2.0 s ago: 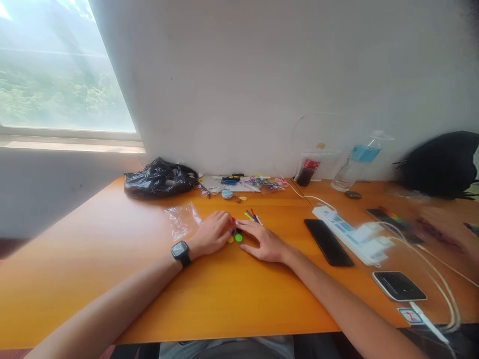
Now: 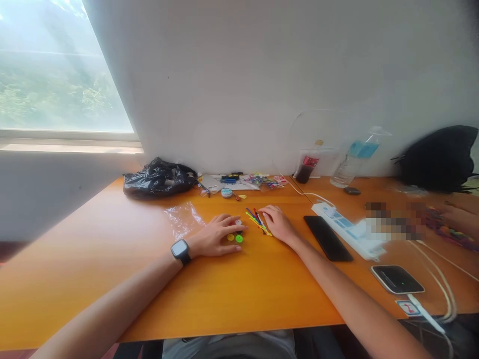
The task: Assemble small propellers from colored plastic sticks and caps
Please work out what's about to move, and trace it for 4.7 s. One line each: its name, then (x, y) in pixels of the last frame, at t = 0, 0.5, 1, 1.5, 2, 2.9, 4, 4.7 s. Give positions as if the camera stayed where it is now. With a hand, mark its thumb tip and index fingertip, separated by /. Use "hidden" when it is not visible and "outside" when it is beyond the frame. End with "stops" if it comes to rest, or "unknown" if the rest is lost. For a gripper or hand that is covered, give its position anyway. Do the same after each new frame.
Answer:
red stick: (259, 221) (259, 221) (259, 221) (259, 221) (259, 221) (251, 214) (239, 225) (239, 231)
green stick: (254, 219) (254, 219) (254, 219) (254, 219) (256, 221) (248, 233) stops
yellow stick: (258, 224) (258, 224) (258, 224) (258, 224) (263, 228) (260, 237) stops
black stick: hidden hidden hidden hidden (261, 232) (262, 221) stops
left hand: (241, 250)/(249, 231) (235, 231)/(244, 218) (226, 227)/(236, 226) (227, 224)/(234, 224) (227, 225)/(233, 225) (228, 220)/(233, 218) (240, 231)/(241, 228) (239, 234)/(240, 232)
right hand: (264, 213)/(258, 213) (260, 216)/(253, 217) (259, 217)/(256, 219) (261, 216)/(260, 219) (261, 214)/(260, 218) (264, 210)/(263, 215) (246, 230)/(242, 231) (244, 231)/(241, 233)

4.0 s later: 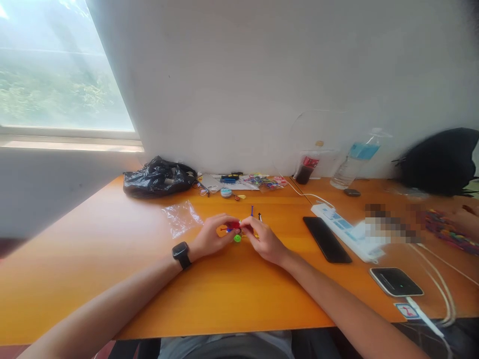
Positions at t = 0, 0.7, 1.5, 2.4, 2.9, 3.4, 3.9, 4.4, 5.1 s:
red cap: (231, 225) (231, 230) (235, 228) (217, 202) (223, 205) (232, 222) (237, 238) (226, 253) (226, 253)
red stick: (237, 224) (237, 230) (240, 224) (221, 204) (223, 205) (231, 217) (237, 238) (225, 260) (225, 260)
left hand: (238, 230)/(239, 227) (238, 233)/(239, 231) (235, 227)/(236, 224) (217, 204)/(216, 204) (221, 208)/(221, 206) (231, 227)/(230, 222) (236, 244)/(238, 239) (237, 246)/(237, 244) (244, 282)/(255, 256)
right hand: (244, 229)/(240, 230) (243, 230)/(239, 232) (251, 224)/(248, 205) (260, 213)/(260, 239) (238, 258)/(230, 258) (245, 222)/(238, 229) (240, 236)/(238, 232) (236, 261)/(234, 257) (235, 248)/(230, 239)

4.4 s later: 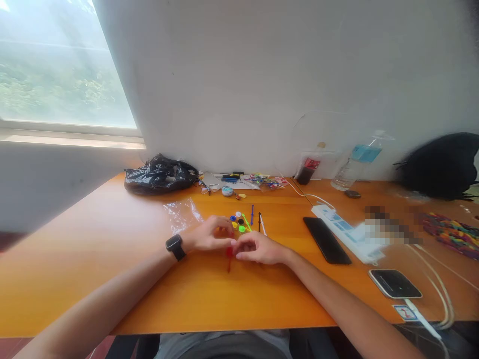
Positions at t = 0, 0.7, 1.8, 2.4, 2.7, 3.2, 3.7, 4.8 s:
left hand: (238, 245)/(237, 242) (244, 280)/(255, 255) (246, 280)/(255, 256) (245, 277)/(253, 252) (244, 280)/(255, 255) (246, 269)/(255, 250) (232, 229)/(226, 237) (238, 235)/(247, 226)
right hand: (236, 259)/(234, 256) (236, 247)/(231, 238) (239, 248)/(241, 239) (240, 250)/(229, 229) (240, 250)/(239, 238) (242, 236)/(247, 233) (250, 225)/(246, 225) (254, 222)/(252, 225)

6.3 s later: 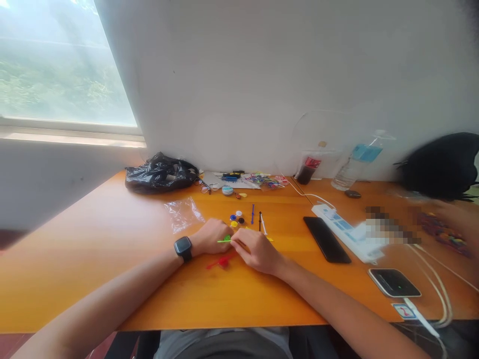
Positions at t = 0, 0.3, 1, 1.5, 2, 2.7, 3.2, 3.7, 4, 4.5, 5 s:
red cap: (223, 262) (223, 262) (223, 262) (223, 262) (223, 262) (223, 262) (223, 262) (225, 255) (230, 247) stops
red stick: (221, 262) (221, 262) (221, 262) (221, 262) (221, 262) (221, 262) (221, 262) (223, 256) (227, 248) stops
green cap: (228, 238) (227, 238) (227, 237) (224, 226) (231, 224) (233, 227) (232, 223) (229, 216) (225, 212) (230, 214) (232, 218)
green stick: (225, 241) (223, 245) (222, 250) (238, 214) (232, 220) (235, 229) (236, 224) (235, 216) (229, 212) (232, 216) (232, 220)
left hand: (232, 241)/(222, 244) (231, 244)/(222, 244) (232, 243)/(224, 243) (237, 228)/(229, 233) (239, 227)/(237, 227) (241, 232)/(238, 232) (239, 226)/(232, 231) (235, 218)/(233, 221) (231, 214)/(231, 210) (229, 211)/(233, 209) (229, 216)/(233, 217)
right hand: (235, 244)/(235, 248) (234, 246)/(233, 251) (233, 249)/(231, 254) (246, 221)/(242, 213) (243, 223)/(243, 226) (241, 231)/(239, 233) (242, 231)/(240, 228) (232, 255)/(234, 258) (236, 248)/(237, 246) (246, 227)/(242, 215) (255, 222)/(257, 249)

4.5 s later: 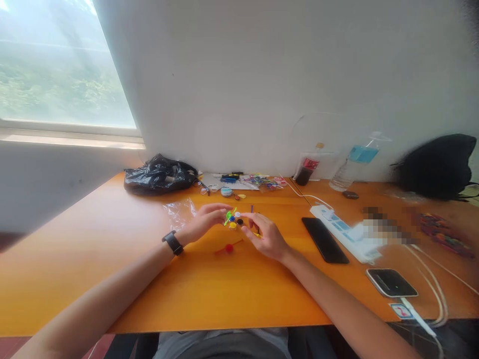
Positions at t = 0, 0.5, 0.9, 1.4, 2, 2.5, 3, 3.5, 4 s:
green cap: (229, 215) (230, 219) (231, 221) (234, 225) (227, 214) (229, 218) (229, 221) (228, 226) (226, 216)
green stick: (231, 217) (231, 221) (231, 222) (237, 229) (227, 214) (232, 219) (231, 222) (229, 227) (224, 219)
left hand: (227, 212)/(232, 210) (228, 217)/(231, 218) (232, 220)/(228, 222) (234, 226)/(231, 229) (225, 212)/(224, 210) (226, 219)/(228, 216) (226, 222)/(231, 220) (228, 224)/(233, 222) (225, 215)/(226, 213)
right hand: (245, 228)/(240, 216) (253, 223)/(256, 250) (265, 212)/(266, 241) (264, 211)/(266, 241) (250, 219)/(249, 228) (245, 226)/(243, 208) (257, 217)/(264, 243) (260, 215)/(262, 243) (246, 226)/(247, 238)

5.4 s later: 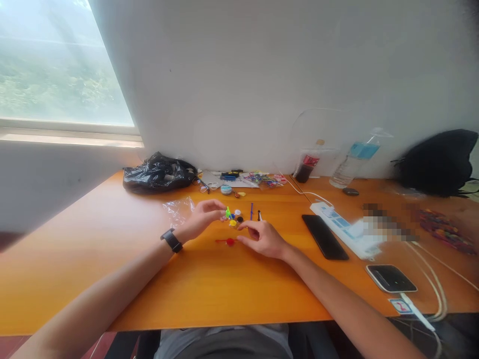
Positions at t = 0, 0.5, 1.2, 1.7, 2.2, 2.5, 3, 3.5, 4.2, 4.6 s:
green cap: (228, 212) (232, 216) (237, 223) (231, 217) (234, 222) (238, 227) (238, 222) (241, 231) (234, 240) (233, 240)
green stick: (228, 213) (233, 217) (237, 225) (232, 217) (235, 226) (238, 233) (239, 222) (240, 229) (237, 239) (237, 239)
left hand: (227, 214)/(224, 212) (232, 217)/(228, 215) (237, 227)/(231, 223) (229, 215)/(225, 214) (233, 221)/(231, 219) (238, 225)/(234, 224) (234, 217)/(234, 223) (226, 234)/(233, 234) (225, 238)/(231, 236) (223, 239)/(227, 240)
right hand: (238, 238)/(238, 233) (269, 202)/(270, 236) (267, 203)/(262, 230) (266, 204)/(260, 230) (240, 230)/(239, 214) (241, 231)/(235, 223) (241, 227)/(240, 228) (242, 234)/(250, 240) (240, 241)/(244, 244) (237, 245)/(238, 235)

